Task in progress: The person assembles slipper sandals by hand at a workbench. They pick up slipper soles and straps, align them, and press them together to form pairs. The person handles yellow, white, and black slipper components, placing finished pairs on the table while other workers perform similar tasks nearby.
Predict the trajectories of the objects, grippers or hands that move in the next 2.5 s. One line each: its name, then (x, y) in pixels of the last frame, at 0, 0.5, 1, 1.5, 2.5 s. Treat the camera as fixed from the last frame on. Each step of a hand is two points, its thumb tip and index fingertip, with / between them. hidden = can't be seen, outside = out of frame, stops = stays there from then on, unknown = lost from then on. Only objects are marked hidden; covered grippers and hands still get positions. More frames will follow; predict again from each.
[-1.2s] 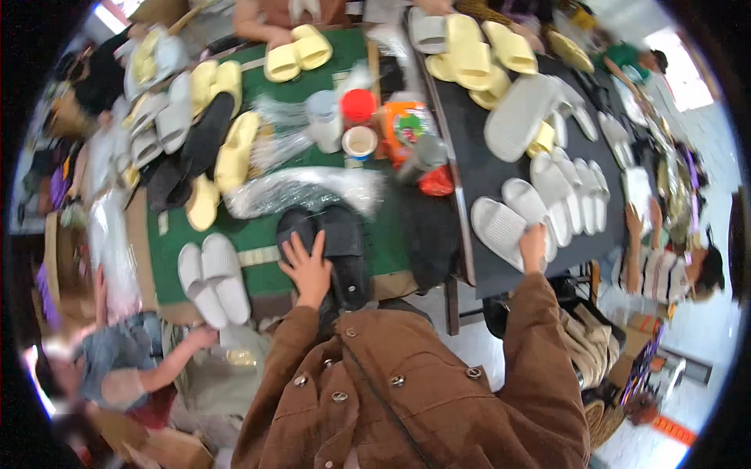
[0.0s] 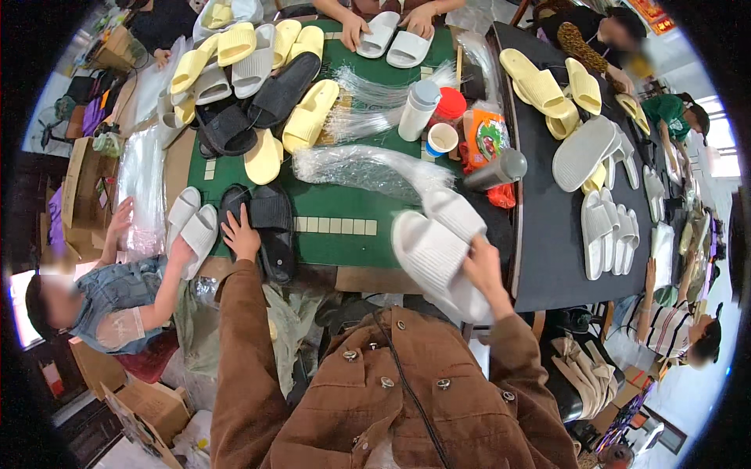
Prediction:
white slipper: (437, 265) (335, 230) (349, 232) (351, 236) (323, 238)
white slipper: (459, 225) (399, 232) (400, 231) (391, 234) (365, 234)
pair of white slippers: (600, 232) (600, 232) (600, 232) (595, 234) (535, 276)
left hand: (251, 231)/(242, 203) (338, 238)/(324, 214) (393, 238)/(397, 212) (363, 240)/(384, 217) (351, 263)/(347, 243)
right hand: (460, 249)/(468, 242) (404, 250)/(397, 250) (596, 269)/(596, 265) (597, 239)/(602, 237) (545, 277)/(550, 282)

